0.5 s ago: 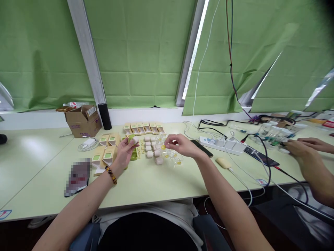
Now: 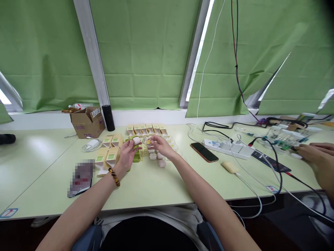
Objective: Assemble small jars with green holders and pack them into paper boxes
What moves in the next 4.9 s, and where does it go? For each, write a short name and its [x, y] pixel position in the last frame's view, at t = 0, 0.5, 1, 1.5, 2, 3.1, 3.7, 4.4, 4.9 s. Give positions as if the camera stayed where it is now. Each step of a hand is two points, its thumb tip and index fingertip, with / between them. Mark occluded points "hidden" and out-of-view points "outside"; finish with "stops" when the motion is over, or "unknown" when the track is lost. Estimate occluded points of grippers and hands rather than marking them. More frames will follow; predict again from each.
green holder with white insert: [135, 142] [137, 141] [139, 142] [137, 142] [135, 140] [140, 142] [139, 141] [140, 142] [142, 143]
small clear jar with yellow label: [148, 142] [147, 142] [152, 141] [160, 138] [155, 143] [148, 145] stops
left hand: [134, 140]/[136, 141] [136, 141]/[137, 142] [137, 142]/[138, 142] [136, 142]/[137, 142] [137, 141]/[134, 137] [143, 146]/[141, 136] [142, 145]/[141, 135] [142, 146]/[141, 138] [140, 145]/[138, 135]
right hand: [148, 141]/[150, 142] [149, 141]/[150, 139] [155, 137]/[154, 138] [163, 134]/[157, 134] [148, 145]/[153, 135] [143, 148]/[144, 142] stops

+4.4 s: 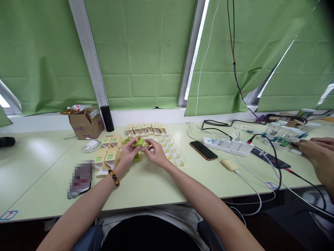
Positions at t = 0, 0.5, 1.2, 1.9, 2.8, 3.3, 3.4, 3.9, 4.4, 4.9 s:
green holder with white insert: [139, 142] [141, 142] [142, 142] [143, 143] [144, 140] [149, 139] [145, 140] [141, 145] [150, 163] [149, 163]
small clear jar with yellow label: [146, 144] [145, 143] [144, 142] [144, 144] [145, 143] [150, 141] [146, 142] [144, 146] [150, 166] [149, 166]
left hand: [141, 146]/[140, 137] [139, 145]/[137, 135] [142, 147]/[139, 138] [142, 148]/[140, 138] [143, 147]/[136, 136] [139, 145]/[138, 138] [139, 144]/[138, 138] [143, 146]/[141, 139] [151, 168]/[155, 161] [148, 155]/[149, 147]
right hand: [141, 149]/[142, 143] [141, 147]/[143, 141] [140, 149]/[145, 136] [141, 149]/[144, 138] [150, 142]/[148, 136] [154, 138]/[149, 138] [151, 141]/[149, 136] [144, 152]/[143, 138] [158, 138]/[159, 132] [157, 138]/[159, 131]

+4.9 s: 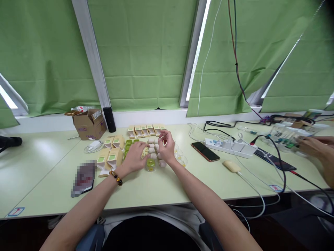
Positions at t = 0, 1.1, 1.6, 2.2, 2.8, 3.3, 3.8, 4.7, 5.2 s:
cream paper box with green label: [130, 131] [130, 131] [139, 119] [152, 129] [148, 133] [145, 133] [142, 144] [141, 147] [134, 136]
left hand: [150, 155]/[151, 148] [137, 131]/[134, 131] [135, 135]/[133, 123] [145, 143]/[141, 133] [144, 143]/[138, 135] [141, 143]/[137, 136] [141, 147]/[140, 137] [136, 150]/[139, 149] [137, 143]/[134, 135]
right hand: [159, 139]/[160, 132] [158, 138]/[159, 132] [150, 137]/[154, 131] [151, 138]/[157, 129] [148, 143]/[151, 133] [147, 144]/[151, 134] [149, 147]/[147, 136] [154, 145]/[152, 138] [156, 142]/[156, 133]

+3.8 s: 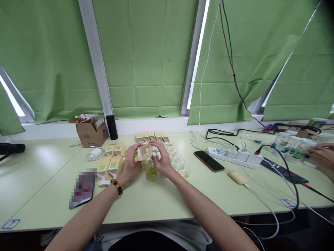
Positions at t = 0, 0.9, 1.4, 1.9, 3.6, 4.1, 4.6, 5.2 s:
cream paper box with green label: [144, 153] [143, 156] [136, 144] [140, 147] [147, 147] [143, 145] stops
left hand: [143, 156]/[142, 145] [138, 158]/[140, 158] [139, 151]/[136, 143] [138, 146]/[137, 142] [149, 159]/[144, 144] [143, 153]/[141, 146] [143, 152]/[141, 147] [145, 153]/[144, 148]
right hand: [151, 155]/[149, 145] [156, 154]/[154, 147] [158, 150]/[157, 142] [150, 154]/[145, 146] [150, 152]/[150, 146] [149, 154]/[147, 147] [146, 157]/[147, 148] [147, 154]/[148, 149]

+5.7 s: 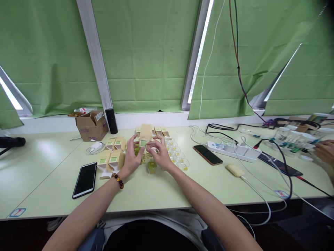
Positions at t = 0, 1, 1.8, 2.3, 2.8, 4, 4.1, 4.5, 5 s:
green holder with white insert: [152, 166] [152, 166] [156, 159] [161, 142] [147, 154] [148, 162] stops
small clear jar with yellow label: [152, 169] [152, 169] [156, 163] [160, 146] [146, 157] hidden hidden hidden hidden
cream paper box with green label: [145, 137] [143, 143] [143, 154] [149, 166] [148, 168] [148, 166] stops
left hand: [144, 147]/[138, 135] [145, 148]/[133, 138] [141, 155]/[142, 151] [147, 166]/[148, 161] [143, 158]/[143, 161] [140, 160]/[146, 150] stops
right hand: [147, 149]/[146, 145] [145, 151]/[149, 141] [155, 167]/[156, 162] [158, 146]/[156, 140] [145, 158]/[142, 151] [150, 158]/[150, 161] [149, 158]/[149, 161] [147, 162]/[148, 164] [155, 157]/[151, 148]

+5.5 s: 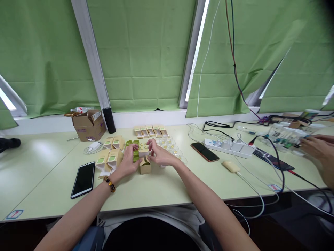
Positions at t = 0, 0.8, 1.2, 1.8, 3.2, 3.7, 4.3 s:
cream paper box with green label: [145, 165] [145, 165] [145, 166] [145, 166] [144, 166] [146, 165] [131, 128]
left hand: [141, 158]/[139, 149] [138, 160]/[141, 159] [139, 161]/[141, 161] [138, 162]/[140, 164] [135, 160]/[139, 161] [146, 170]/[148, 155] [131, 132]/[133, 124]
right hand: [148, 158]/[148, 147] [152, 161]/[147, 156] [149, 161]/[149, 160] [152, 161]/[149, 163] [154, 163]/[153, 157] [157, 154]/[155, 152] [156, 150]/[152, 146]

